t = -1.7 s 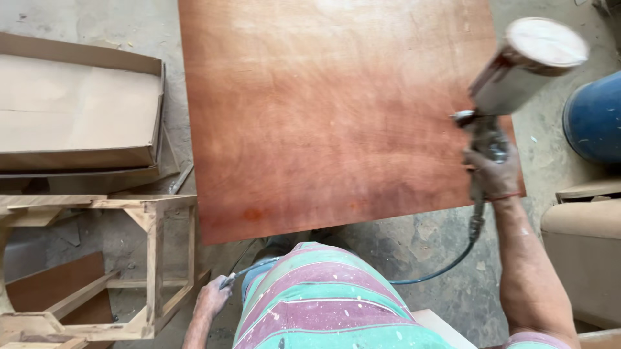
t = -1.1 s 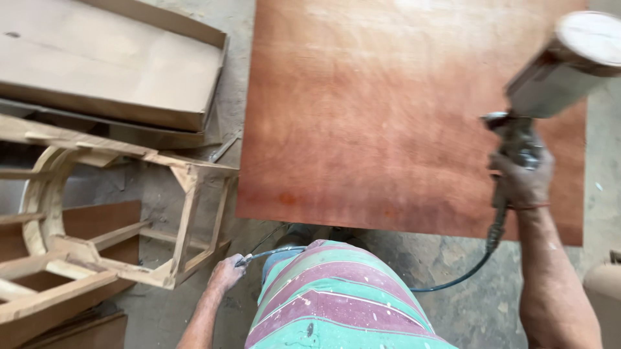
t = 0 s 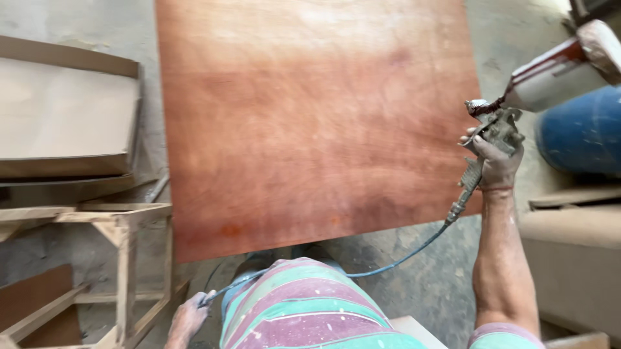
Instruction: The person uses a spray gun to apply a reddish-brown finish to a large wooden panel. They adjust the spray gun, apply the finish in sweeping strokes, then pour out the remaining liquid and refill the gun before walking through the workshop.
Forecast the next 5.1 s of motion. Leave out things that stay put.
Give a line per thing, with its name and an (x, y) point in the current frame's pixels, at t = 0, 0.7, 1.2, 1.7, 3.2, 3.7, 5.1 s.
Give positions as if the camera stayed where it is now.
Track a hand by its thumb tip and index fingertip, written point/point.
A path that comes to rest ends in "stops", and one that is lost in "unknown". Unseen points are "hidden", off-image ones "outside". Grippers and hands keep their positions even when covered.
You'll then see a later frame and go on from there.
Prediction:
spray gun with white paint cup: (519, 105) (533, 271) (538, 283) (485, 280) (478, 275) (480, 273) (481, 266)
blue air hose: (388, 268) (374, 293) (369, 287) (365, 306) (357, 314) (357, 313) (357, 308)
left hand: (213, 299)/(212, 297) (207, 288)/(208, 281) (218, 296)/(211, 291) (384, 294)/(396, 274) (382, 299)/(393, 282) (381, 288)/(392, 280) (373, 284)/(389, 271)
right hand: (478, 138)/(484, 122) (477, 287)/(479, 249) (505, 301)/(490, 275) (461, 304)/(451, 276) (431, 294)/(436, 256) (433, 294)/(437, 255) (444, 291)/(438, 256)

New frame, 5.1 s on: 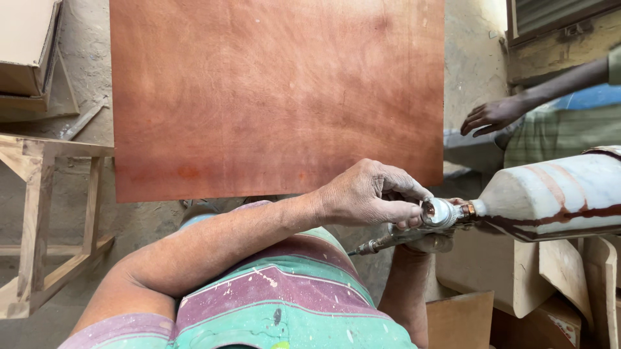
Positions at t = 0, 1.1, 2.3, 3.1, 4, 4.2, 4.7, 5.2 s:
left hand: (412, 209)/(429, 197) (415, 196)/(425, 190) (425, 209)/(435, 200) (426, 213)/(442, 197) (423, 200)/(442, 187) (429, 203)/(441, 194) (418, 202)/(427, 189) (428, 225)/(444, 204)
right hand: (438, 236)/(441, 202) (433, 236)/(443, 198) (437, 232)/(448, 199) (437, 224)/(446, 195) (440, 221)/(445, 195) (440, 223)/(445, 198) (441, 221)/(446, 198) (448, 217)/(451, 196)

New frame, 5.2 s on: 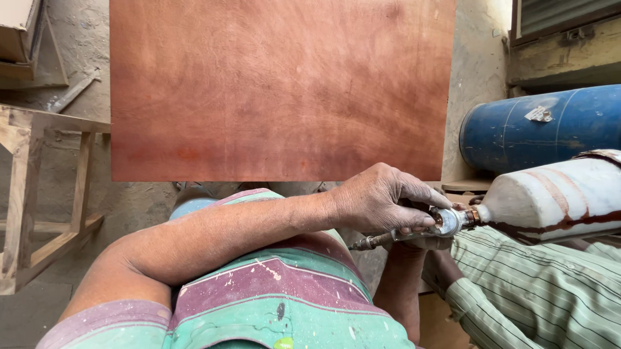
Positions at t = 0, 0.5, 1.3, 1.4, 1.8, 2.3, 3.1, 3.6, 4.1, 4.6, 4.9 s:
spray gun with white paint cup: (485, 214) (491, 217) (485, 209) (485, 210) (482, 207) (477, 201) (419, 126) (486, 119) (480, 77) (367, 14) (436, 26)
blue air hose: hidden hidden hidden hidden hidden hidden (373, 266) (397, 261) (384, 235) (351, 194) (376, 212)
left hand: (430, 227)/(449, 206) (435, 230)/(458, 213) (428, 215)/(447, 200) (431, 215)/(446, 202) (422, 207)/(443, 196) (419, 193)/(437, 187) (215, 156)/(222, 151) (216, 159)/(221, 154) (201, 159)/(206, 153) (186, 159)/(191, 153) (195, 156)/(199, 150)
right hand: (446, 217)/(452, 197) (447, 218)/(451, 199) (445, 225)/(441, 206) (444, 226)/(439, 207) (438, 232)/(428, 210) (433, 232)/(422, 202) (390, 173)/(401, 136) (458, 145)/(474, 136) (448, 106)/(462, 89) (345, 70)/(349, 34) (410, 66)/(419, 43)

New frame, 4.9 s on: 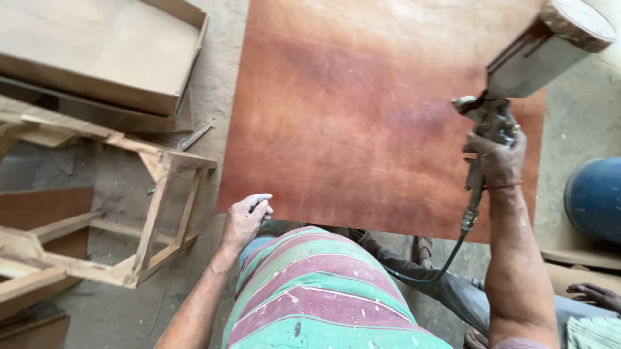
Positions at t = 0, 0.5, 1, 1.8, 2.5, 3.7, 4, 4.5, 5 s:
spray gun with white paint cup: (500, 99) (609, 126) (430, 66) (608, 94) (407, 32) (511, 36) (413, 2) (529, 20) (593, 37)
blue air hose: (432, 279) (458, 271) (417, 245) (460, 249) (399, 215) (466, 216) (416, 201) (453, 210) (479, 214)
left hand: (266, 203)/(270, 198) (267, 204)/(272, 198) (261, 203)/(265, 196) (261, 204)/(265, 198) (246, 209)/(250, 202) (273, 199)/(275, 192) (261, 195)/(264, 188) (268, 191)/(272, 184) (263, 194)/(266, 187)
right hand: (472, 134)/(482, 114) (562, 151)/(590, 131) (409, 107)/(417, 71) (562, 118)/(593, 100) (389, 71)/(395, 43) (484, 74)/(496, 46) (396, 47)/(400, 17) (500, 56)/(511, 36) (554, 69)/(575, 53)

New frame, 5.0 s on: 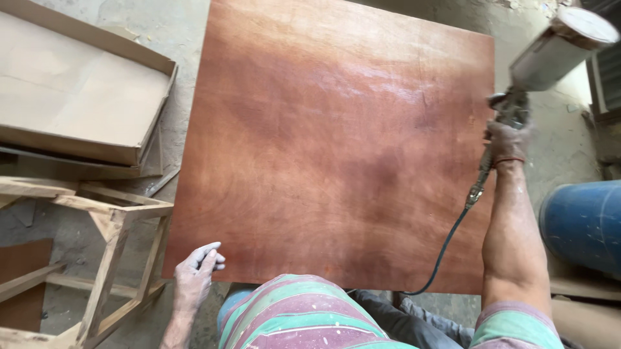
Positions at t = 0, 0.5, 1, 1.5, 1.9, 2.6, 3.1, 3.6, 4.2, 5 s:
spray gun with white paint cup: (520, 91) (345, 36) (444, 68) (522, 74) (365, 35) (484, 50) (499, 51) (329, 15) (487, 37) outside
blue air hose: (439, 260) (375, 244) (412, 250) (434, 246) (384, 231) (413, 239) (427, 238) (365, 221) (412, 227) (376, 215)
left hand: (214, 253)/(218, 244) (206, 255)/(210, 247) (215, 249)/(218, 241) (214, 253)/(217, 245) (206, 258)/(209, 249) (209, 256)/(212, 247) (214, 256)/(217, 248) (199, 265)/(202, 257) (208, 262)/(211, 253) (205, 267)/(208, 259)
right hand: (491, 119)/(508, 104) (334, 76)/(336, 43) (426, 101)/(434, 78) (495, 97)/(519, 77) (353, 70)/(357, 46) (457, 81)/(472, 62) (474, 83)/(493, 57) (320, 50)/(327, 11) (462, 65)/(474, 48) (353, 38)/outside

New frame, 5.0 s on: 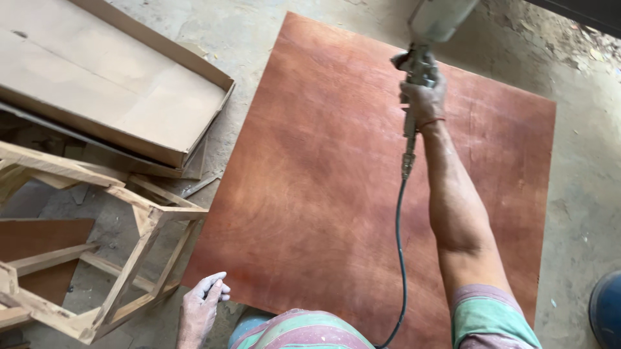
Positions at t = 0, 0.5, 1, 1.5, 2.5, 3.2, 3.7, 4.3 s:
spray gun with white paint cup: (423, 50) (456, 55) outside (460, 96) (615, 172) (404, 187) (357, 276) (295, 252)
blue air hose: (402, 267) (419, 273) (463, 301) (423, 302) (462, 321) outside outside outside
left hand: (220, 283)/(224, 275) (221, 283)/(225, 274) (225, 284)/(229, 275) (229, 286)/(233, 278) (233, 284)/(237, 275) (231, 287)/(236, 278) (294, 274)/(303, 258) (275, 253)/(277, 256)
right hand: (405, 85)/(425, 48) (434, 91)/(448, 65) (597, 160)/outside (438, 126)/(448, 107) (572, 189)/(605, 167) (382, 227)/(388, 193) (324, 316)/(340, 275) (279, 299)/(292, 257)

